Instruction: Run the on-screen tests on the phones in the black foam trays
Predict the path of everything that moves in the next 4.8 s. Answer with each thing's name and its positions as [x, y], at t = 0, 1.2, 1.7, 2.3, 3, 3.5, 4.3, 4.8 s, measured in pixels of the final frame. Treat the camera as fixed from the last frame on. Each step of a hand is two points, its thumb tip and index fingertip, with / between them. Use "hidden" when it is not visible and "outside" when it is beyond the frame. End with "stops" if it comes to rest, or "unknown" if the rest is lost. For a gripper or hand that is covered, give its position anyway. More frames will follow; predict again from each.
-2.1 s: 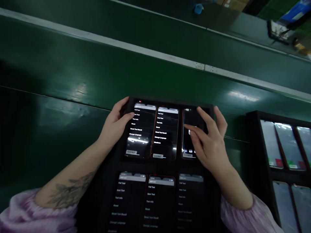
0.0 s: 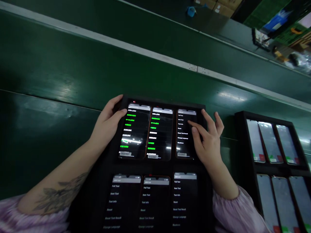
black foam tray of phones: [156, 167] [156, 167] [156, 167] [157, 168] [157, 167] [158, 166] [157, 168] [159, 161]
left hand: [126, 107]/[123, 96] [126, 108]/[123, 95] [127, 109]/[123, 96] [127, 109]/[124, 95] [135, 127]/[119, 98] [128, 126]/[122, 101] [129, 129]/[120, 101] [109, 159]/[108, 133]
right hand: [194, 128]/[187, 122] [185, 134]/[179, 128] [197, 129]/[188, 130] [193, 128]/[188, 120] [168, 149]/[161, 142] [168, 147]/[162, 138] [193, 149]/[184, 149] [207, 151]/[212, 135]

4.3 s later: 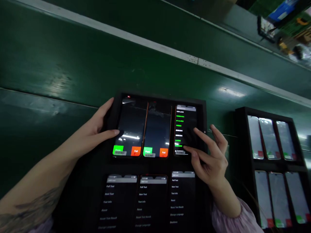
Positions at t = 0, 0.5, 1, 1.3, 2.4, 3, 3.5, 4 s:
black foam tray of phones: [155, 166] [157, 151] [146, 149] [141, 151] [154, 145] [151, 144] [151, 143] [145, 151]
left hand: [124, 127]/[114, 95] [103, 159]/[100, 131] [114, 153]/[109, 120] [114, 152]/[111, 120] [118, 149]/[112, 120] [119, 162]/[107, 120] [125, 151]/[107, 116] [111, 173]/[106, 132]
right hand: [192, 147]/[183, 147] [207, 148]/[212, 132] [189, 157]/[182, 148] [173, 167]/[162, 156] [192, 167]/[184, 156] [169, 189]/[159, 180] [167, 178]/[158, 167] [160, 189]/[151, 183]

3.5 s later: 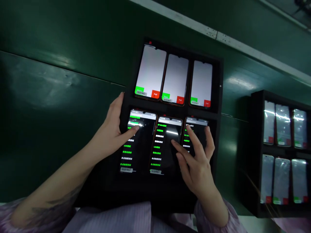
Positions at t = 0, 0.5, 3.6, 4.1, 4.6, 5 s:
black foam tray of phones: [173, 111] [171, 113] outside stops
black foam tray of phones: hidden hidden hidden hidden [135, 143] [162, 120]
left hand: [140, 124]/[121, 90] [127, 143]/[122, 104] unknown
right hand: [179, 152]/[170, 142] [173, 161]/[164, 155] unknown

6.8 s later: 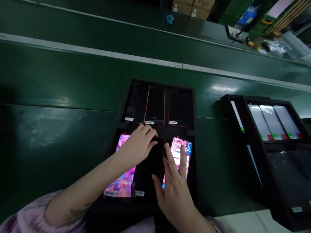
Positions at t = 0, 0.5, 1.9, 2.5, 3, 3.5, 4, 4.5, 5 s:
left hand: [154, 139]/[156, 139] [147, 135]/[149, 137] [140, 119]/[143, 111] [149, 106]/[145, 87] [148, 107]/[142, 87] [157, 125]/[165, 109] [168, 124]/[183, 117] [167, 123]/[174, 112] [162, 107]/[170, 103]
right hand: [158, 173]/[160, 156] [165, 175]/[167, 174] [153, 162]/[152, 144] [173, 108]/[182, 107] [173, 107]/[179, 101] [173, 87]/[176, 90] [179, 85]/[179, 88] [179, 86]/[176, 87] [170, 103]/[167, 89]

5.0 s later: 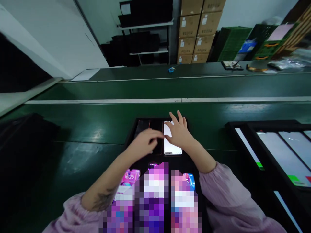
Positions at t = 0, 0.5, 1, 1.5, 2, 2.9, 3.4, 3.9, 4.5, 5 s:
black foam tray of phones: [155, 161] [155, 161] [155, 161] [155, 161] [155, 161] [155, 161] [163, 182] [161, 176] stops
orange-edged smartphone: [156, 129] [156, 129] [155, 137] [159, 137] [162, 135] [163, 150] stops
left hand: [155, 140]/[164, 135] [148, 132]/[140, 119] [147, 132]/[141, 120] [147, 132]/[140, 120] [149, 132]/[144, 119] [130, 162]/[127, 148] [139, 137]/[134, 127] [136, 136]/[136, 129] [136, 137]/[136, 132] [136, 137]/[136, 133]
right hand: [165, 135]/[163, 123] [163, 139]/[164, 119] [154, 138]/[158, 135] [164, 135]/[165, 128] [166, 133]/[164, 130] [161, 170]/[156, 167] [198, 166]/[188, 163] [191, 163]/[188, 148] [196, 167]/[187, 166] [198, 165]/[187, 158]

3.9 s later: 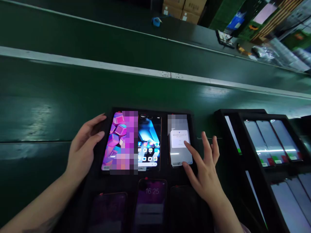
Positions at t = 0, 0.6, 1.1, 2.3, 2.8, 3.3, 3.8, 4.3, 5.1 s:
black foam tray of phones: [148, 177] [146, 180] [147, 178] [148, 179] [147, 143] [145, 146] stops
right hand: [185, 160]/[183, 143] [192, 166]/[181, 164] [193, 163]/[181, 155] [201, 169]/[202, 148] [188, 128]/[190, 117] [157, 199]/[163, 175] [133, 180]/[161, 161] [171, 190]/[186, 171] [162, 181]/[185, 170]

